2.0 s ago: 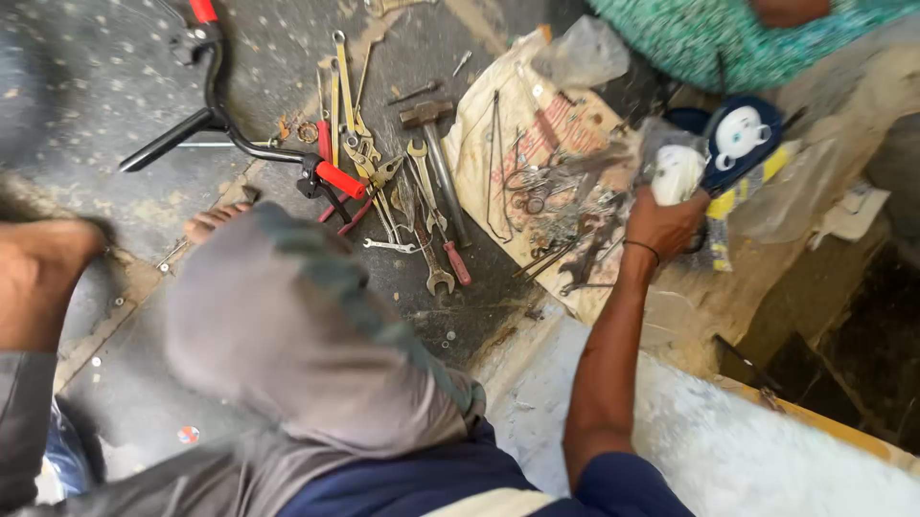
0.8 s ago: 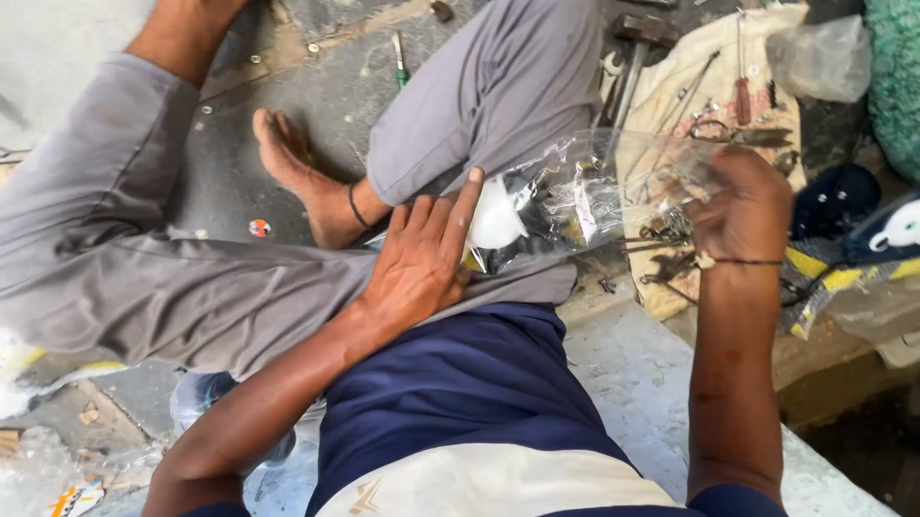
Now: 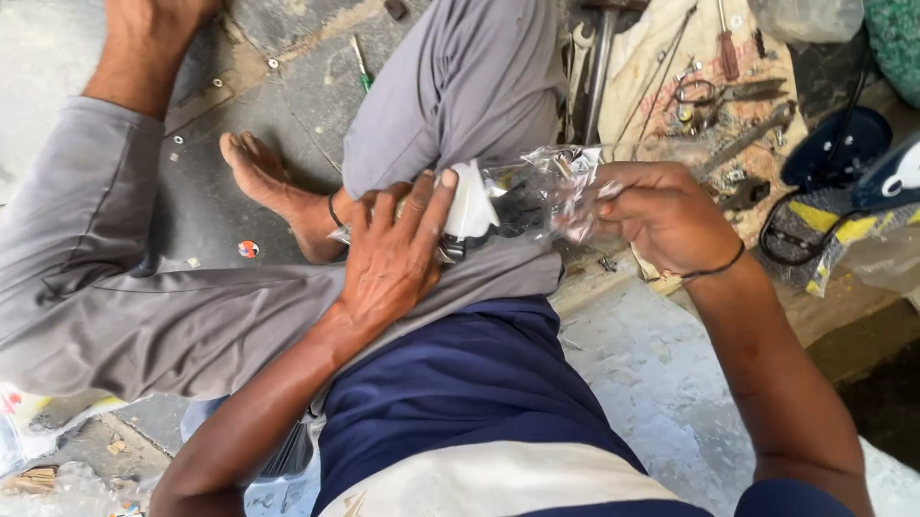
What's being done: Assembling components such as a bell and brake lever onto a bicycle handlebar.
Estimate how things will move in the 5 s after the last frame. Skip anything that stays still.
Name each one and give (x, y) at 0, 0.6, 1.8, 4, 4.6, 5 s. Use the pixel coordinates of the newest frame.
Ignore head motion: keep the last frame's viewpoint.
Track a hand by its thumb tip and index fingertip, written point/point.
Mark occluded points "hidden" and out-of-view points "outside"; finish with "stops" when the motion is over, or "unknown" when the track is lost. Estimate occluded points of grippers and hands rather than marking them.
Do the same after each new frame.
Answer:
white bear-shaped bottle: (463, 204) (477, 192) (523, 93) hidden (309, 227) (350, 233)
black bottle cap: hidden (558, 189) (609, 104) (474, 146) (386, 197) (430, 203)
clear plastic bag: (525, 198) (517, 196) (249, 116) (272, 165) stops
left hand: (428, 259)/(439, 168) (402, 238)/(332, 151) (122, 125)/(14, 97) outside (264, 201)/(280, 198) (311, 221)/(323, 216)
right hand: (623, 196)/(597, 185) (569, 202)/(573, 183) (620, 105)/(604, 97) (458, 187)/(473, 116) (389, 246)/(368, 160) (430, 192)/(411, 150)

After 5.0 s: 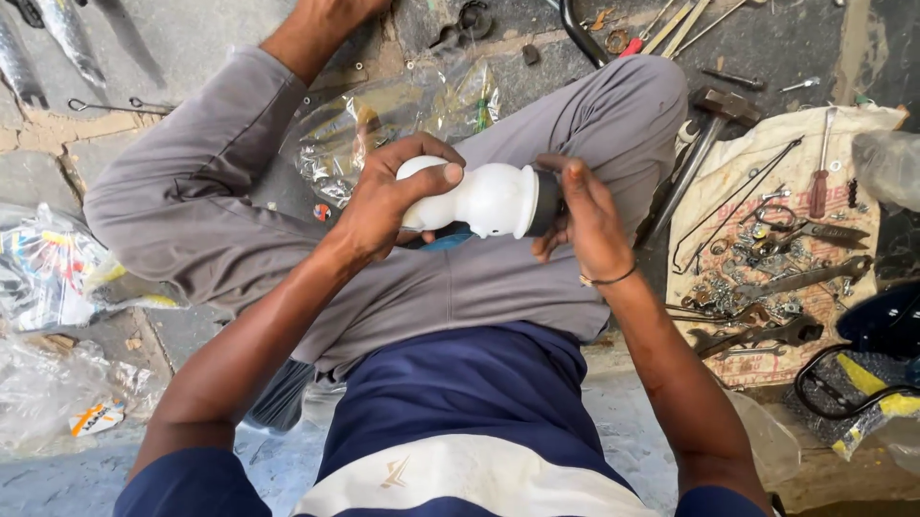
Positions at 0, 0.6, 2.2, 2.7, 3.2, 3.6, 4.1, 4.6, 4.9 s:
white bear-shaped bottle: (471, 198) (496, 262) (407, 182) (520, 219) (631, 257) (459, 147) (514, 339) outside (593, 413)
black bottle cap: (546, 201) (559, 266) hidden hidden (507, 140) hidden hidden hidden hidden
clear plastic bag: (391, 126) (391, 126) (396, 108) (407, 59) (431, 109) (456, 134) (552, 395) outside (642, 385)
left hand: (454, 173)/(457, 174) (488, 275)/(484, 241) (343, 88)/(350, 61) (378, 184)/(394, 110) (357, 144)/(413, 9) (380, 185)/(426, 46) (427, 390)/(546, 324) unknown
right hand: (559, 189)/(544, 151) (571, 231)/(540, 231) (437, 207)/(396, 132) unknown

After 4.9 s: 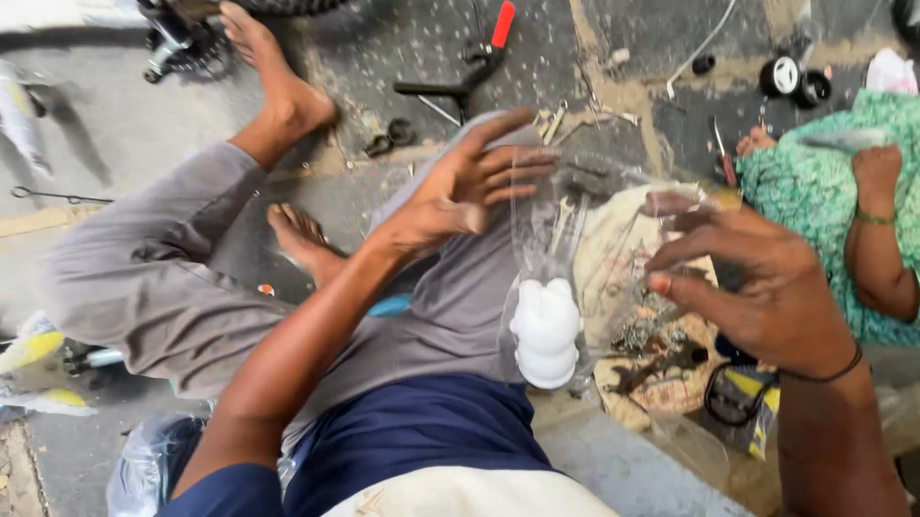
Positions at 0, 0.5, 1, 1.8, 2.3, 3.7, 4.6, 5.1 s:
white bear-shaped bottle: (545, 332) (536, 282) (541, 267) (536, 247) (537, 253) (493, 240) (486, 232) (488, 232)
clear plastic bag: (568, 258) (560, 211) (537, 189) (551, 158) (559, 168) (522, 146) (523, 161) (521, 164)
left hand: (478, 216)/(527, 107) (497, 136)/(513, 135) (469, 121)/(488, 123) (481, 93)/(496, 71) (470, 104)/(503, 106) (461, 77)/(499, 78) (497, 119)/(477, 62) (491, 146)/(492, 92)
right hand: (657, 288)/(659, 271) (675, 194)/(724, 125) (602, 91)/(588, 62) (679, 88)/(679, 84) (696, 105)/(683, 101) (588, 101)/(587, 94) (581, 130)/(594, 107) (583, 136)/(596, 128)

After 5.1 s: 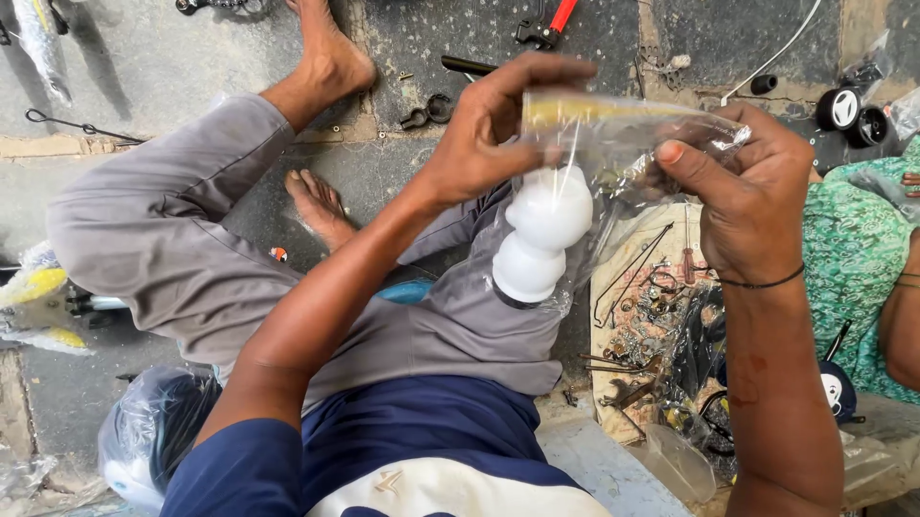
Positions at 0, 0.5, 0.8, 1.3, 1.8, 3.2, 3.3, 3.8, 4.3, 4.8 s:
black bottle cap: (517, 299) (528, 292) (529, 294) (539, 297) (525, 308) hidden hidden hidden hidden hidden
clear plastic bag: (592, 165) (590, 171) (598, 175) (598, 188) (545, 195) outside (222, 446) hidden hidden hidden
black double-ring plastic clamp: (428, 112) (428, 112) (428, 112) (428, 112) (428, 112) (428, 112) (428, 112) (428, 112) (441, 83) (422, 117)
small black rubber insert: hidden hidden hidden hidden hidden hidden hidden hidden (433, 157) (449, 169)
left hand: (565, 141)/(580, 80) (563, 105)/(577, 103) (564, 124)/(575, 126) (570, 151)/(568, 125) (580, 206)/(573, 161) (242, 302)/(248, 296) (310, 251)/(313, 246) (425, 177)/(422, 167) (425, 178)/(421, 161) (406, 160)/(392, 149)
right hand: (668, 146)/(683, 139) (686, 142)/(691, 131) (687, 155)/(692, 125) (672, 179)/(661, 169) (580, 187)/(596, 190) (465, 224)/(471, 198) (512, 213)/(522, 192) (472, 176)/(476, 163) (439, 169)/(441, 159) (457, 166)/(457, 153)

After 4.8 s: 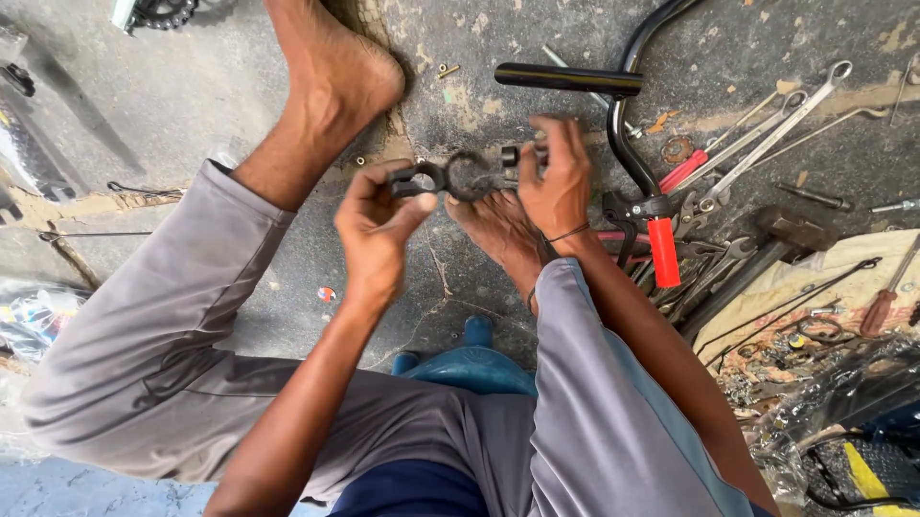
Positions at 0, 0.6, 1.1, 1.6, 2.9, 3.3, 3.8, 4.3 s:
black double-ring plastic clamp: (446, 177) (486, 195) (541, 195) (540, 201) outside outside outside (148, 488)
small black rubber insert: (517, 155) (552, 192) (544, 205) hidden hidden hidden hidden hidden
black handlebar with red grips: (625, 83) (625, 83) (625, 83) (625, 83) hidden (323, 347) (300, 373) (362, 259)
left hand: (433, 199)/(412, 168) (501, 188)/(483, 169) (534, 223)/(535, 182) (543, 215)/(539, 188) outside/(312, 509) (295, 469)/(345, 484) (234, 452)/(276, 390) (269, 376)/(295, 342)
right hand: (532, 149)/(536, 124) (566, 188)/(553, 173) (554, 203)/(558, 192) (561, 211)/(551, 195) unknown

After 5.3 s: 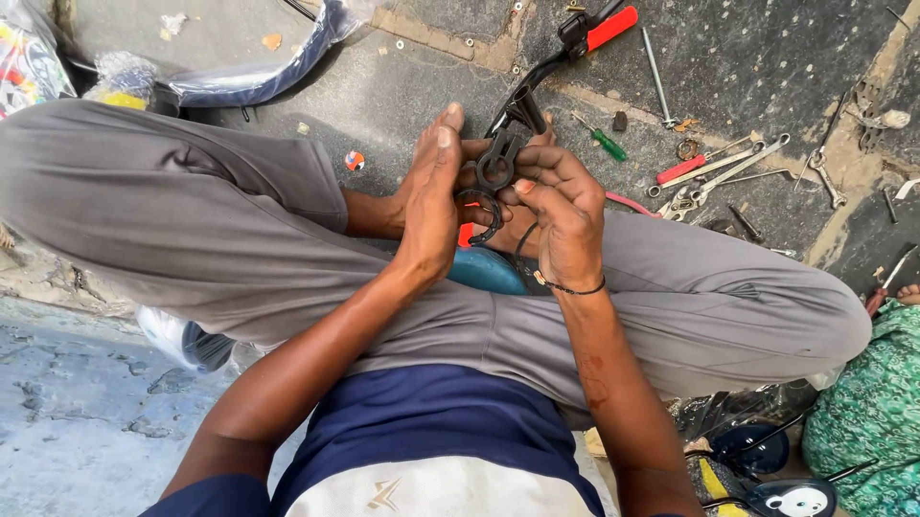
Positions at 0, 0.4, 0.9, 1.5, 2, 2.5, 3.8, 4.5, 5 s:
black double-ring plastic clamp: (490, 180) (531, 101) (538, 128) (536, 120) (540, 120) (541, 122) (604, 286) (618, 321) (576, 251)
black handlebar with red grips: (517, 98) (517, 98) (517, 98) (547, 91) (549, 98) (544, 102) (609, 185) stops
left hand: (440, 133)/(454, 106) (520, 82)/(532, 97) (527, 114)/(540, 117) (550, 138)/(536, 113) (553, 138)/(537, 118) (556, 139)/(533, 120) (588, 271)/(592, 259) (566, 276)/(576, 250) (534, 232)/(545, 212)
right hand: (526, 183)/(521, 157) (540, 107)/(548, 96) (560, 123)/(559, 111) (573, 115)/(567, 101) (568, 105)/(549, 98) (581, 104)/(560, 96) (626, 302)/(641, 286) (707, 405)/(712, 388) (628, 284)/(630, 273)

